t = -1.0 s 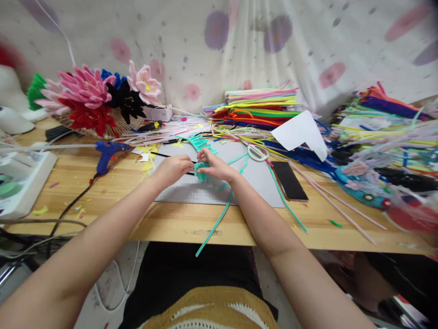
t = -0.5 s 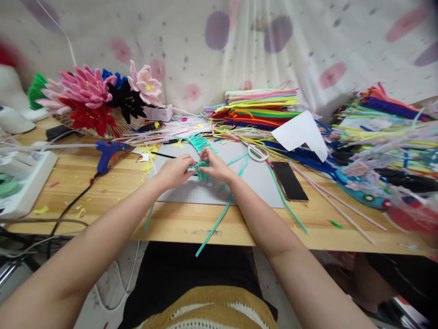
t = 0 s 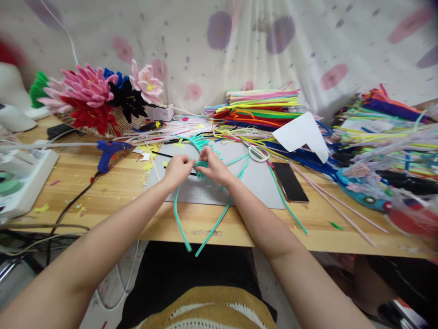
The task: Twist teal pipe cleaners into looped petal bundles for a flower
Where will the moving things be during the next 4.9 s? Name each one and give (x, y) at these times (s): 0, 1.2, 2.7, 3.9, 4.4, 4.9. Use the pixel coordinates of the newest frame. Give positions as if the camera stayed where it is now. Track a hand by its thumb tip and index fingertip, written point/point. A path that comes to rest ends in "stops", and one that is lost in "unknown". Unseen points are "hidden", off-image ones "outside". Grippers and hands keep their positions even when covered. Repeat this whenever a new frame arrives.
teal looped pipe cleaner bundle on black band: (202, 150) (202, 151) (204, 142) (205, 145) (203, 146) (206, 159)
white-handled scissors: (256, 152) (256, 152) (263, 145) (215, 163) (214, 165) (247, 147)
long teal pipe cleaner: (176, 208) (161, 206) (186, 197) (202, 206) (197, 207) (164, 202)
left hand: (195, 161)/(191, 169) (198, 171)/(194, 172) (199, 155)/(202, 156) (208, 163)/(209, 160) (206, 164)/(208, 165) (193, 159)/(201, 160)
right hand: (197, 169)/(201, 158) (201, 169)/(196, 163) (255, 154)/(264, 144) (215, 167)/(220, 156) (215, 167)/(219, 160) (245, 149)/(252, 146)

